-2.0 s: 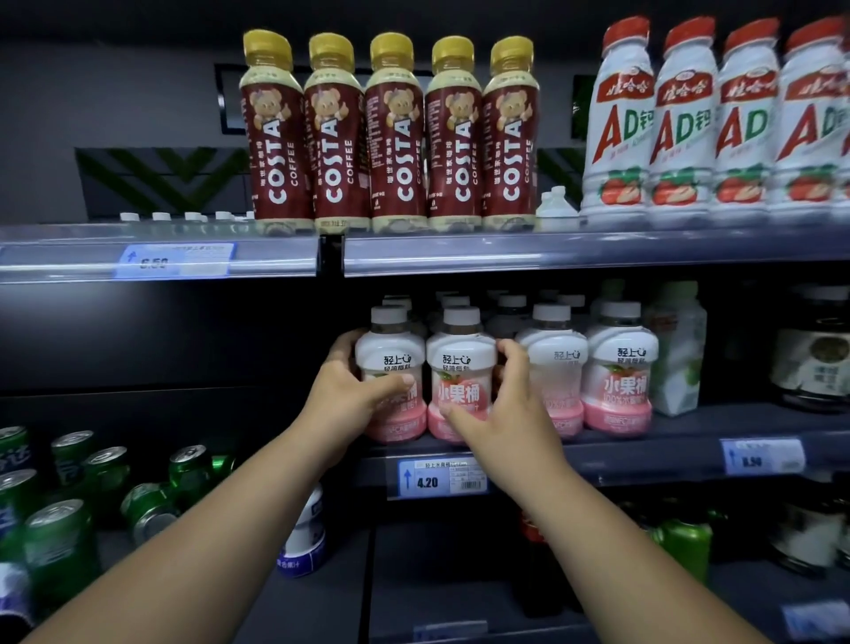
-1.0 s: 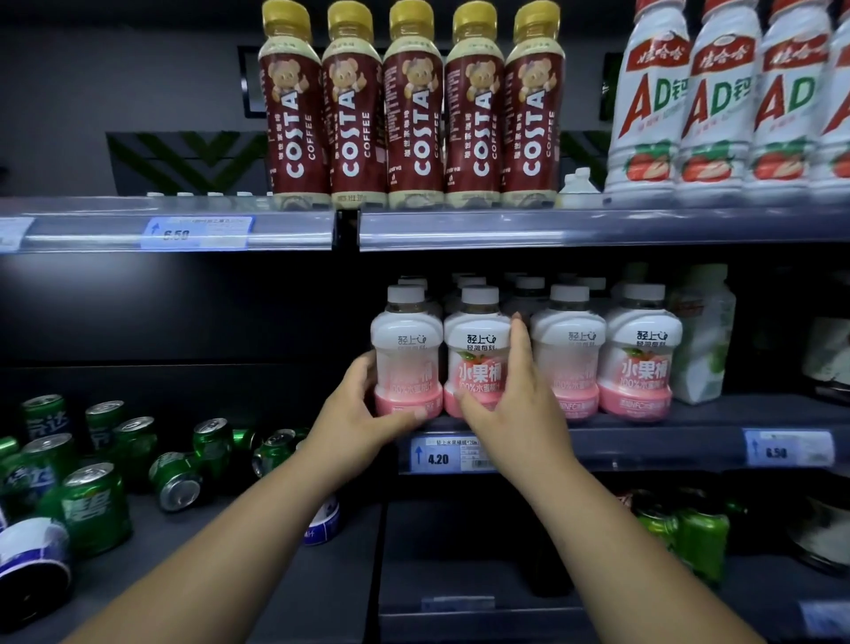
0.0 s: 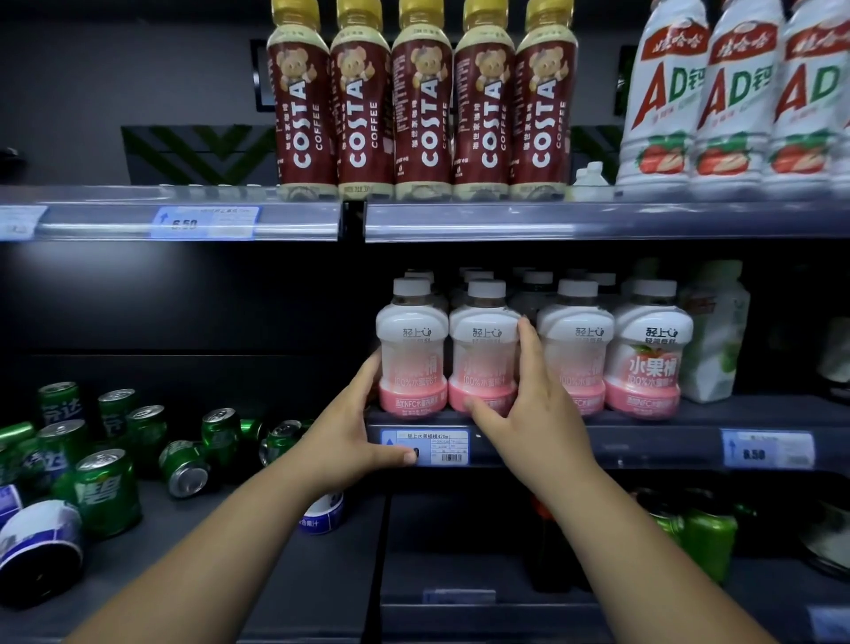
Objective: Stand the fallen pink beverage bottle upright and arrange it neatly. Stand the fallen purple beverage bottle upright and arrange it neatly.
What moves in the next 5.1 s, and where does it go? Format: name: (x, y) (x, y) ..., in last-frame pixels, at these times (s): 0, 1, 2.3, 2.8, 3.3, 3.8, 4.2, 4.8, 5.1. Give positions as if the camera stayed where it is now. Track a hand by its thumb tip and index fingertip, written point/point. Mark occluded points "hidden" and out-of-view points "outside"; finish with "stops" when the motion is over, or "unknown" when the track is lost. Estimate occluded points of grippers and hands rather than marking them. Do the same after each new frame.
white and purple juice bottle: (8, 505) (8, 505) (8, 505) (23, 525) (58, 528) (37, 537) (53, 525) (64, 532) (71, 532)
white and purple juice bottle: (40, 548) (40, 548) (40, 548) (36, 536) (77, 535) (93, 521) (57, 530) (75, 530) (68, 528)
left hand: (412, 459)/(394, 348) (208, 611)/(233, 520) outside outside outside outside outside outside outside
right hand: (469, 398)/(525, 312) (289, 561)/(328, 465) outside outside/(12, 518) outside/(60, 530) outside/(62, 518) outside/(38, 518) outside/(45, 526) outside/(35, 520)

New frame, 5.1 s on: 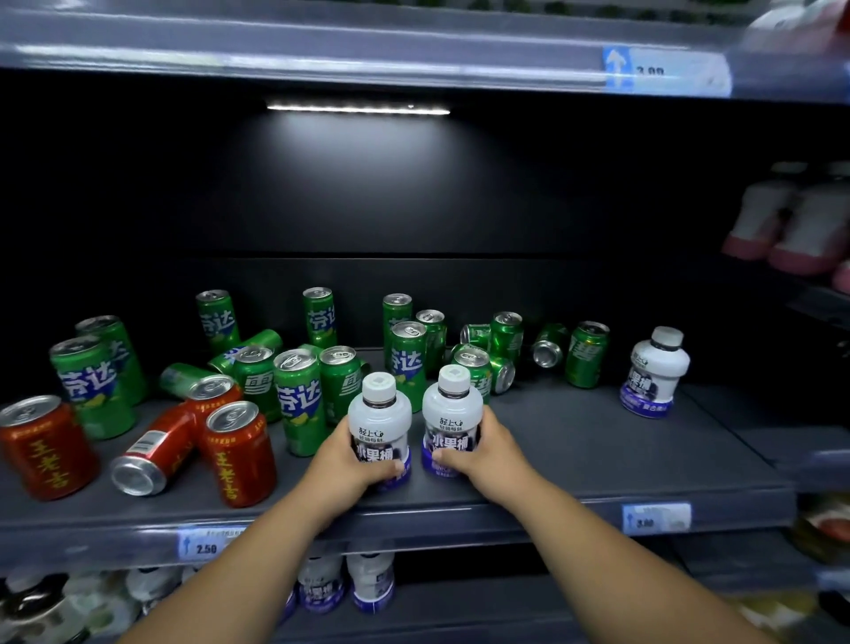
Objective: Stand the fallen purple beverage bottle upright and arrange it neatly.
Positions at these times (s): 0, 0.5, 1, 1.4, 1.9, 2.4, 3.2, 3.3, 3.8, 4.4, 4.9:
white and purple juice bottle: (380, 429) (408, 399) (430, 310) (273, 70) outside outside outside outside outside outside outside
white and purple juice bottle: (452, 421) (491, 392) (586, 299) (479, 32) outside outside outside outside outside outside outside
left hand: (401, 475)/(381, 425) (447, 450)/(410, 398) (523, 402)/(470, 328) (368, 114)/(301, 40) outside outside outside outside outside outside outside
right hand: (432, 458)/(455, 412) (473, 434)/(488, 391) (572, 369)/(574, 310) (450, 92)/(456, 38) outside outside outside outside outside outside outside

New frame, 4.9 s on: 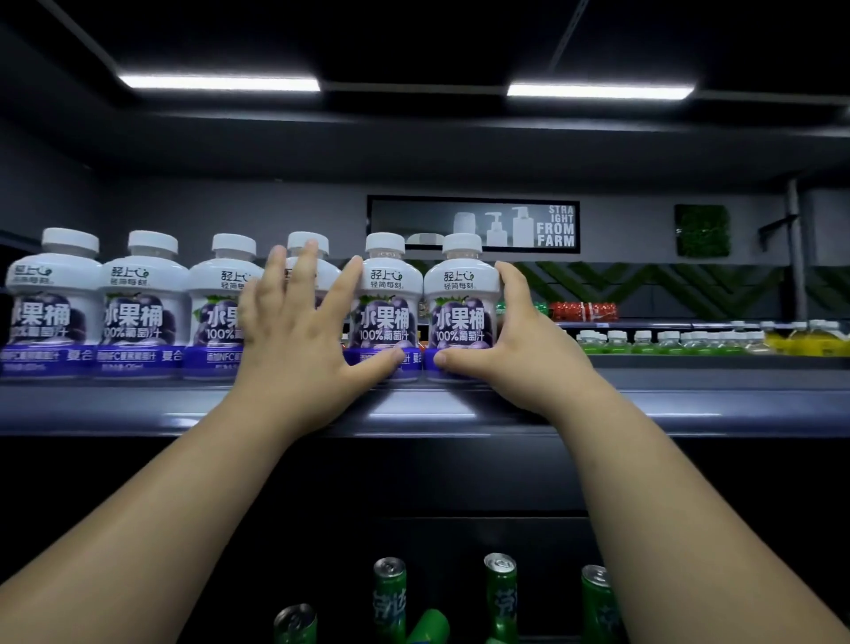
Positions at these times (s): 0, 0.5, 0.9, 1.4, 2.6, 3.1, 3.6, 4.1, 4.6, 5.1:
left hand: (400, 345)/(354, 254) (392, 346)/(377, 271) (400, 400)/(387, 329) outside/(567, 638) outside outside outside outside outside outside
right hand: (433, 357)/(494, 260) (437, 354)/(485, 249) (468, 388)/(492, 311) outside outside outside outside outside outside outside

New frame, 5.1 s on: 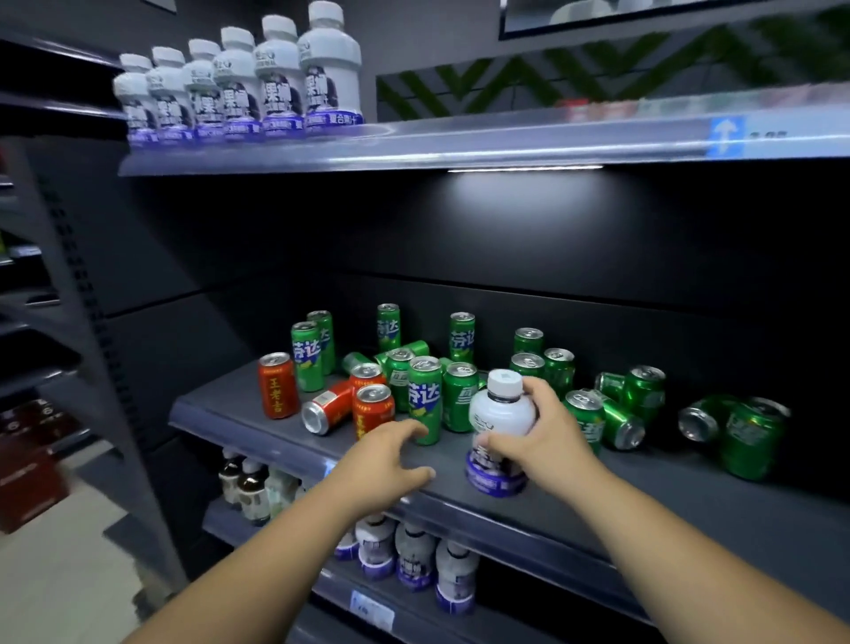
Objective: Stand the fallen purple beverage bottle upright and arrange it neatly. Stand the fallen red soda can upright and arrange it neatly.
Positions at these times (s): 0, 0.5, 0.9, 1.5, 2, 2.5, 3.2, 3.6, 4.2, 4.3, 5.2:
white and purple juice bottle: (501, 433) (453, 243) (410, 72) (423, 57) (383, 73) stops
left hand: (437, 471)/(429, 431) (461, 337)/(431, 231) (421, 175)/(382, 66) (353, 99)/(311, 30) (330, 93)/(299, 28) (330, 103)/(301, 36) (359, 288)/(360, 221) (440, 451)/(445, 384) outside/(586, 602) outside/(591, 622) (219, 545)/(245, 486)
right hand: (475, 440)/(503, 389) (413, 226)/(465, 164) (371, 97)/(412, 8) (386, 67)/(440, 22) (352, 82)/(404, 47) (356, 90)/(409, 67) (428, 307)/(432, 238) (531, 496)/(556, 449) outside outside (285, 555)/(329, 496)

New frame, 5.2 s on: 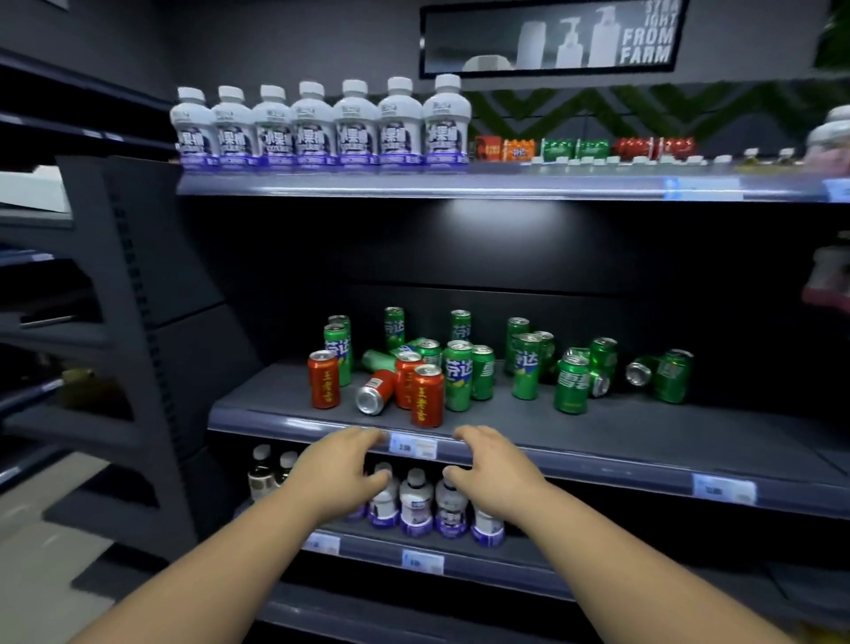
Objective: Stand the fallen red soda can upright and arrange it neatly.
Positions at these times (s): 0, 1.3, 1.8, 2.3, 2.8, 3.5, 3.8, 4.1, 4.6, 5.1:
red drink can: (408, 378) (407, 375) (405, 369) (483, 319) (586, 224) (684, 89) (709, 102) (715, 129) (726, 129) (727, 129)
red drink can: (428, 397) (433, 390) (436, 380) (536, 330) (648, 229) (742, 98) (771, 101) (773, 128) stops
left hand: (392, 469)/(387, 432) (410, 381)/(409, 348) (413, 375)/(412, 344) (493, 322)/(484, 280) (604, 210)/(578, 164) (704, 62)/(673, 33) (726, 81)/(691, 53) (728, 110)/(693, 86) (739, 135)/(698, 96) (735, 138)/(695, 99)
right hand: (446, 464)/(454, 429) (421, 383)/(437, 351) (422, 375)/(441, 345) (519, 326)/(540, 282) (633, 208)/(661, 153) (741, 69)/outside (758, 78)/(818, 3) (762, 104)/(812, 42) (743, 135)/(788, 89) (745, 139)/(784, 96)

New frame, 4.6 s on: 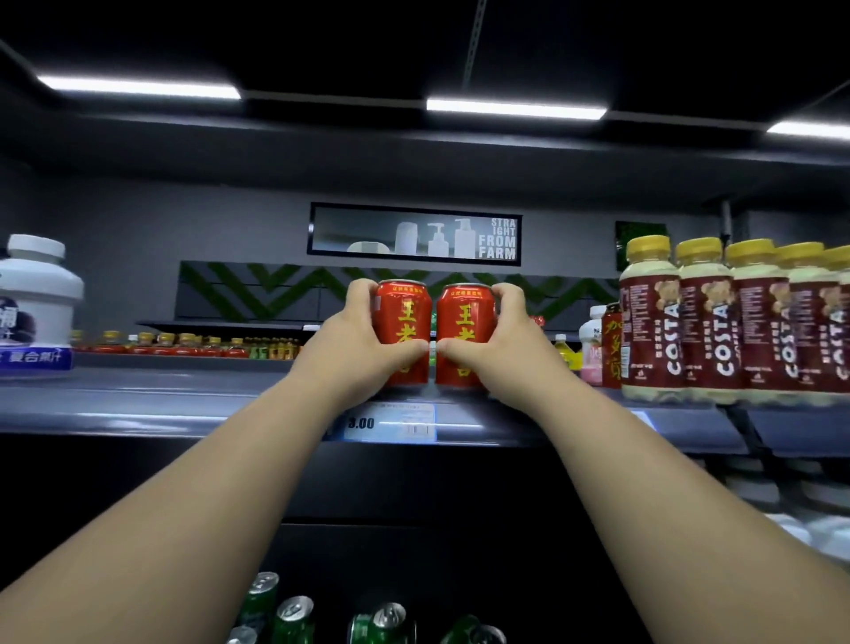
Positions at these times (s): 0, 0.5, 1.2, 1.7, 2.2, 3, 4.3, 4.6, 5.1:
left hand: (430, 340)/(381, 288) (426, 343)/(378, 290) (426, 347)/(394, 261) (424, 343)/(392, 259) (421, 344)/(386, 259) (175, 607)/(196, 486) outside outside outside
right hand: (432, 340)/(486, 287) (427, 347)/(480, 294) (434, 357)/(477, 268) (439, 354)/(479, 265) (443, 350)/(489, 261) (294, 615)/(318, 485) outside outside outside

